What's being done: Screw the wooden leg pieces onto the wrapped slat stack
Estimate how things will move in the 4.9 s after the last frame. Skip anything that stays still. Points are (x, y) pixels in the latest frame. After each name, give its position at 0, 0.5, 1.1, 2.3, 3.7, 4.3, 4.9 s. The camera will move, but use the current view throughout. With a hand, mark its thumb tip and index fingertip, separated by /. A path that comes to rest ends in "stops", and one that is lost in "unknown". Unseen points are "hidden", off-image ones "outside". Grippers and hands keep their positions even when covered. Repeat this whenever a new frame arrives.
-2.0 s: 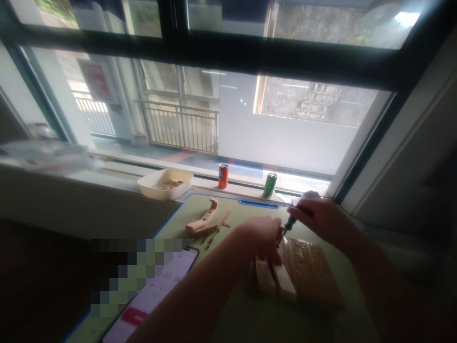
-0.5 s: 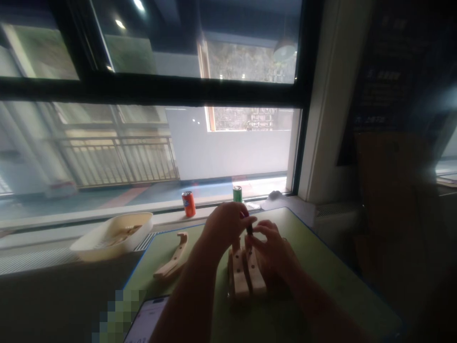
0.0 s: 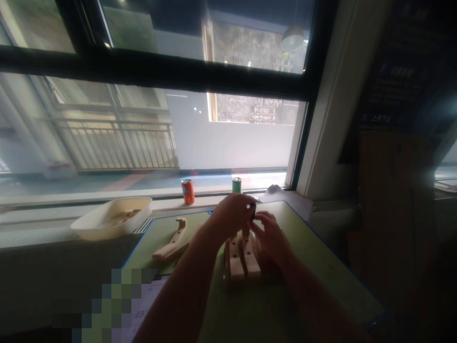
black-handled screwdriver: (251, 213) (256, 215) (255, 216) (254, 213) (243, 225) (245, 228) (240, 224)
curved wooden leg piece: (250, 258) (252, 257) (251, 258) (253, 259) (256, 273) stops
left hand: (258, 208)/(258, 208) (260, 208)/(261, 211) (259, 209)/(258, 212) (259, 204)/(257, 207) (250, 214)/(243, 219) (251, 218)/(252, 220) (241, 214)/(248, 214)
right hand: (251, 223)/(249, 219) (253, 222)/(249, 217) (252, 223)/(251, 220) (253, 222)/(250, 217) (244, 234)/(238, 229) (242, 237)/(239, 235) (243, 234)/(238, 232)

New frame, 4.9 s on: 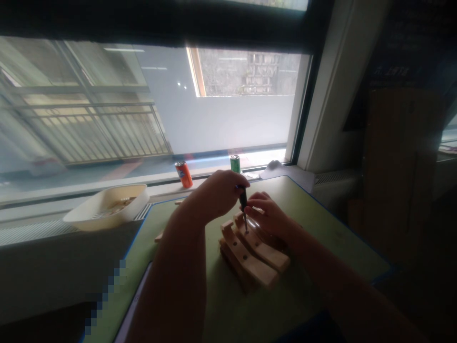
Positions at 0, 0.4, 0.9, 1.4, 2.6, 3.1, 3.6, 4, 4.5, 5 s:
black-handled screwdriver: (243, 201) (242, 202) (244, 204) (246, 202) (248, 204) (247, 206) (246, 209) (249, 209) (244, 205) (245, 205)
left hand: (243, 190)/(251, 189) (252, 183)/(231, 192) (248, 190)/(243, 198) (255, 197)/(248, 198) (254, 197)/(243, 202) (257, 193)/(240, 203) (258, 190)/(239, 200) (257, 204)/(257, 205) (253, 193)/(241, 200) (253, 193)/(241, 200)

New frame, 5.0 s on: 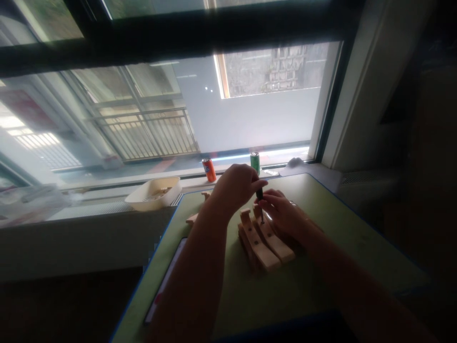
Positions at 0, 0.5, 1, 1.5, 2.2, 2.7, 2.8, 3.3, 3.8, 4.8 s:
left hand: (268, 185)/(256, 191) (259, 187)/(259, 188) (269, 183)/(259, 183) (266, 183)/(260, 187) (271, 183)/(257, 186) (270, 183)/(261, 184) (270, 182)/(258, 185) (264, 184)/(264, 184) (265, 187)/(261, 185) (266, 188)/(258, 191)

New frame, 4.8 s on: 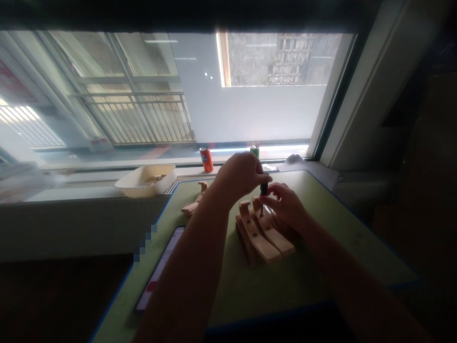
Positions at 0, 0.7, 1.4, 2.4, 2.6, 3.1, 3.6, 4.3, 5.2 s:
black-handled screwdriver: (264, 190) (262, 189) (264, 190) (263, 191) (263, 192) (264, 190) (265, 198) hidden (273, 177)
left hand: (271, 180)/(262, 183) (270, 179)/(261, 180) (268, 183)/(260, 184) (271, 183)/(262, 188) (272, 184)/(262, 188) (287, 153)/(279, 167) (287, 156)/(273, 177) (283, 161)/(277, 181) (281, 170)/(275, 172)
right hand: (261, 199)/(265, 196) (262, 199)/(263, 196) (261, 200)/(264, 196) (267, 195)/(261, 187) (264, 197)/(259, 192) (265, 197)/(260, 192) (264, 200)/(260, 194) (267, 200)/(263, 197) (276, 199)/(269, 197)

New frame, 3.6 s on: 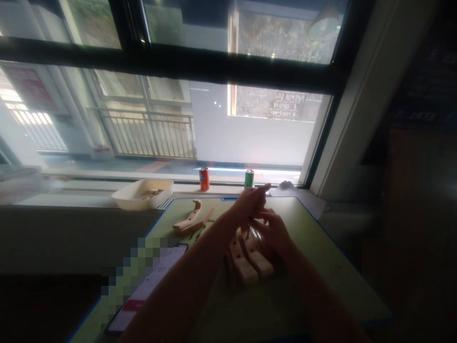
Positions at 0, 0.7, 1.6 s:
black-handled screwdriver: (251, 220) hidden (260, 202)
left hand: (270, 186)/(258, 203) (268, 189)/(263, 206) (267, 197)/(262, 197)
right hand: (251, 222)/(248, 217) (254, 223)/(251, 220) (263, 223)/(257, 220)

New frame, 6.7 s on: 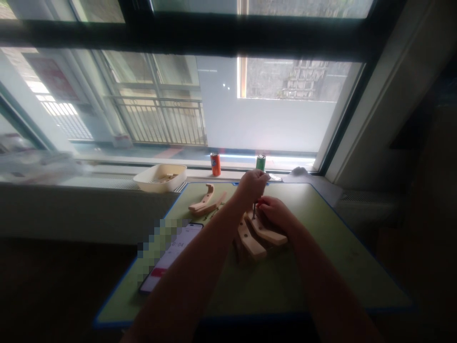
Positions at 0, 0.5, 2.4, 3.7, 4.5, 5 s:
black-handled screwdriver: (255, 206) (261, 203) hidden (259, 193) stops
curved wooden leg piece: (267, 233) (270, 234) hidden (258, 234) (258, 231) (261, 233)
left hand: (268, 176)/(271, 181) (281, 182)/(283, 186) (271, 187)/(273, 179) (252, 220)/(253, 200) (252, 220)/(248, 189) (254, 218)/(249, 204)

